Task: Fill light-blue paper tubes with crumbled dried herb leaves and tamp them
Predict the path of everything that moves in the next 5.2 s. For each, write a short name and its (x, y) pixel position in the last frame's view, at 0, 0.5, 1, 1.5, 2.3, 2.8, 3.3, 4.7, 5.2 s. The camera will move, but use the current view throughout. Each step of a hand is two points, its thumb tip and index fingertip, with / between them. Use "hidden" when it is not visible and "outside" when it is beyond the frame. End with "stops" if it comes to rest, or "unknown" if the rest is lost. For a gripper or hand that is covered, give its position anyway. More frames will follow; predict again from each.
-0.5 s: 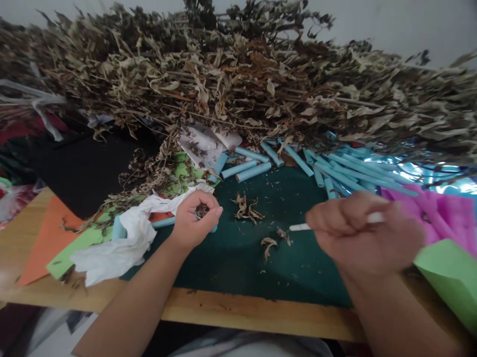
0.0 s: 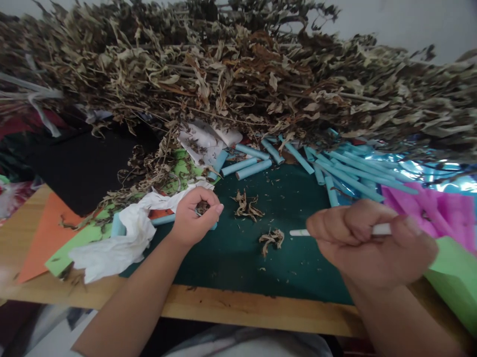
white tamping stick: (344, 231) (310, 238) (314, 252) (316, 242) (336, 233) (306, 233) (295, 230) (294, 214) (294, 214)
right hand: (391, 214)/(367, 246) (346, 221)/(335, 250) (352, 235)/(339, 263) (353, 228)/(339, 254) (360, 215)/(342, 244) (343, 216)/(330, 244) (335, 210)/(321, 237) (278, 247)/(262, 238) (277, 237)/(277, 240)

